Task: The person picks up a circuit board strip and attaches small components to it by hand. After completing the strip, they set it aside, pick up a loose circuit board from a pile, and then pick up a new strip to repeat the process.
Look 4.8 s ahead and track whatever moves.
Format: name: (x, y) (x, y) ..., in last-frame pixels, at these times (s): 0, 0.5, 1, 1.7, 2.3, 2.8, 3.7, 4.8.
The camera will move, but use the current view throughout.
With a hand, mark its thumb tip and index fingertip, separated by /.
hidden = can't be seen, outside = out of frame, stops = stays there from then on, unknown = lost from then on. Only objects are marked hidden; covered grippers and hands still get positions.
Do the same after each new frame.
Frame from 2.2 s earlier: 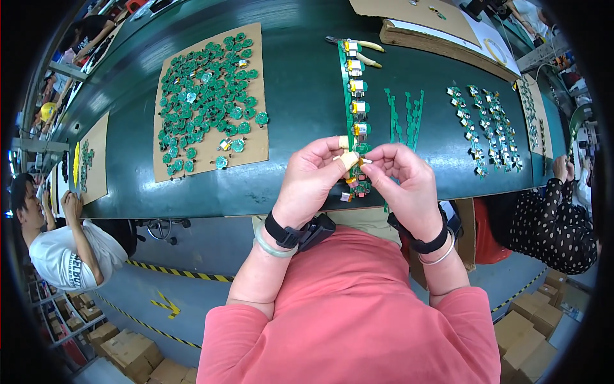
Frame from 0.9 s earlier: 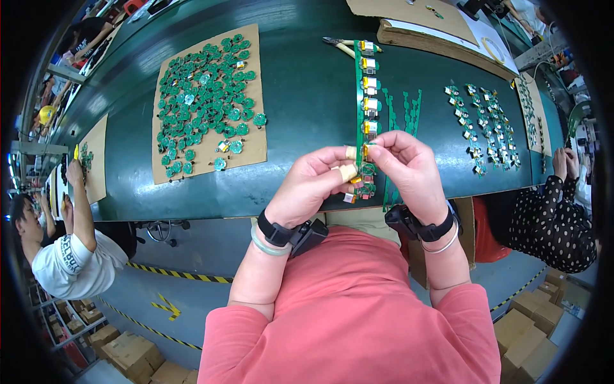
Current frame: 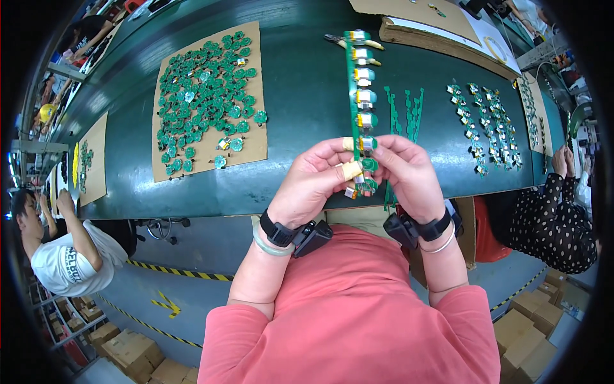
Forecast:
green circuit board strip with batteries: (363, 115) (349, 112) (357, 112) (356, 124) (369, 115) (350, 112) (345, 111) (353, 110)
left hand: (355, 164)/(363, 141) (350, 154)/(352, 136) (355, 160)/(358, 132) (351, 160)/(358, 138) (354, 162)/(361, 136) (353, 164)/(354, 126) (356, 158)/(353, 122) (356, 171)/(360, 136)
right hand: (378, 150)/(372, 150) (360, 172)/(371, 167) (370, 164)/(375, 155) (368, 165)/(373, 156) (376, 156)/(373, 151) (379, 165)/(380, 153) (364, 173)/(375, 158) (373, 170)/(374, 164)

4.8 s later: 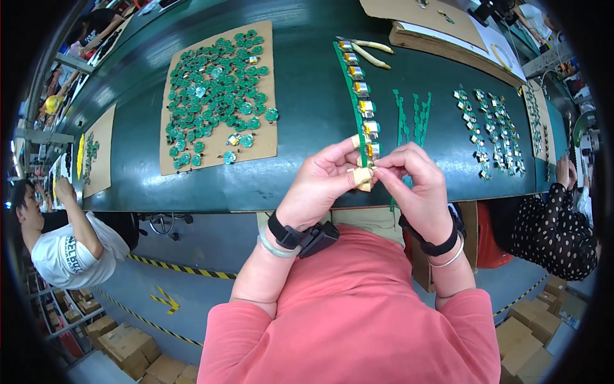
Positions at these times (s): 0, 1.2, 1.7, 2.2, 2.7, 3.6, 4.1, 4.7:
green circuit board strip with batteries: (364, 111) (302, 134) (321, 103) (299, 123) (289, 138) (304, 130) (289, 142) (307, 177)
left hand: (365, 171)/(369, 137) (284, 99)/(310, 64) (302, 106)/(301, 100) (289, 135)/(295, 131) (279, 133)/(291, 138) (220, 142)/(214, 137) (224, 128)/(217, 123) (293, 149)/(299, 137)
right hand: (382, 170)/(382, 164) (348, 144)/(342, 129) (331, 143)/(328, 141) (312, 154)/(309, 153) (301, 155)/(298, 158) (306, 162)/(308, 164) (298, 183)/(301, 184) (314, 156)/(311, 157)

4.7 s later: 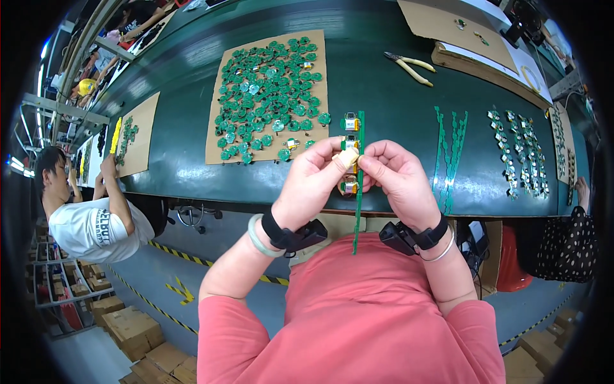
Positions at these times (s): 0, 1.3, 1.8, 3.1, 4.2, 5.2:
green circuit board strip with batteries: (358, 178) (426, 164) (476, 144) stops
cardboard sheet with pile of round circuit boards: (270, 96) (270, 96) (270, 96) (252, 99) (263, 100) (264, 94)
left hand: (348, 150)/(352, 141) (290, 129)/(287, 125) (285, 128)/(270, 106) (271, 174)/(276, 160) (235, 161)/(225, 156) (219, 158)/(205, 148)
right hand: (366, 159)/(363, 160) (423, 136)/(427, 141) (339, 151)/(339, 119) (316, 157)/(321, 160) (329, 120)/(327, 119) (317, 111)/(310, 112)

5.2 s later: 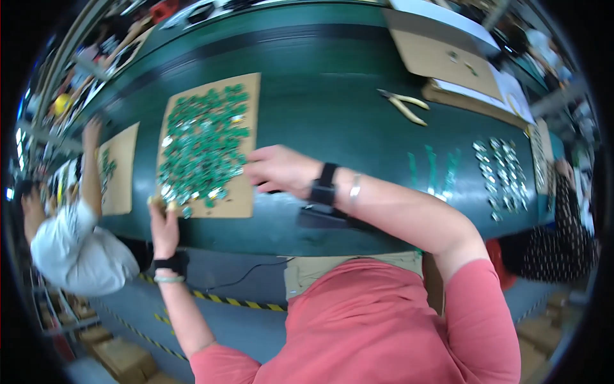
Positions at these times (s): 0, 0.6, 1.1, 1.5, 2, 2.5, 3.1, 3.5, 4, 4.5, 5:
bunch of bare green edge strips: (439, 176) (439, 176) (444, 199) (440, 200) (442, 207) stops
green circuit board strip with batteries: (487, 178) (487, 178) (487, 178) (487, 178) (487, 178) (473, 184) (466, 194) (401, 207) (408, 216) (411, 223) (411, 230)
left hand: (173, 204)/(162, 194) (365, 241)/(352, 197) (435, 231)/(432, 197) (425, 232)/(428, 198) (425, 224)/(425, 191) (428, 226)/(426, 193) (419, 198)/(419, 177) (428, 182)/(428, 165) (428, 182)/(429, 171) (430, 189)/(433, 181) (433, 194)/(433, 172)
right hand: (246, 168)/(245, 165) (464, 184)/(464, 174) (445, 218)/(453, 201) (442, 227)/(450, 208) (500, 175)/(499, 168) (485, 165)/(487, 164) (501, 176)/(497, 166) (429, 193)/(427, 179) (445, 183)/(445, 171) (446, 183)/(443, 177) (442, 198)/(437, 188)

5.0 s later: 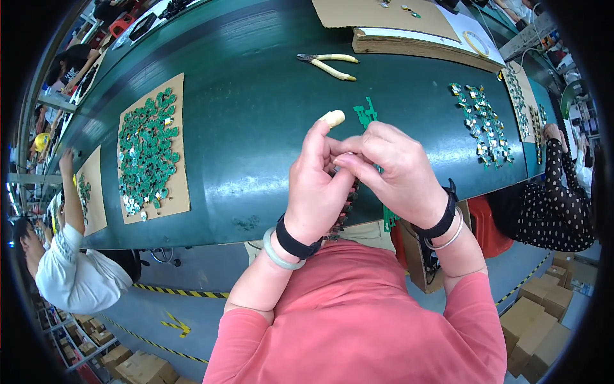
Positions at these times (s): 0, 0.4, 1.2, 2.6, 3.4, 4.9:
bunch of bare green edge strips: (377, 165) (377, 165) (377, 165) (371, 170) (366, 181) (519, 157)
green circuit board strip with batteries: (347, 197) (341, 194) (347, 207) hidden (334, 201) (348, 201)
left hand: (352, 153)/(346, 127) (341, 154)/(340, 134) (328, 165)/(332, 146) unknown
right hand: (359, 155)/(348, 145) (367, 160)/(367, 146) (357, 162)/(360, 154) (388, 214)/(396, 194) (398, 220)/(398, 197) (522, 172)/(526, 166)

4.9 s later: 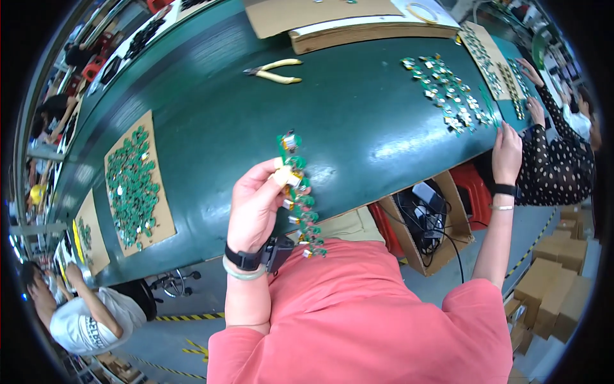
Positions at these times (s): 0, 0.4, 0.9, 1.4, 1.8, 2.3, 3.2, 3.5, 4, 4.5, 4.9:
green circuit board strip with batteries: (302, 197) (306, 190) (296, 184) (298, 189) (302, 194) (298, 191) (300, 190) (302, 193) (302, 204) (309, 179) (299, 176)
left hand: (283, 170)/(290, 161) (289, 160)/(295, 152) (287, 162)/(289, 150) (286, 169)/(291, 155) (287, 170)/(294, 157) (289, 169)/(292, 154) (289, 171)/(291, 156) (286, 169)/(291, 155) (289, 175)/(294, 157) (295, 178)/(307, 161) (290, 169)/(294, 154)
right hand: (500, 130)/(504, 123) (329, 163)/(326, 150) (305, 160)/(305, 150) (312, 151)/(311, 147) (306, 153)/(307, 146) (312, 170)/(307, 158) (300, 161)/(300, 151) (299, 167)/(296, 157) (308, 179)/(310, 170) (311, 149)/(312, 148) (312, 167)/(310, 154)

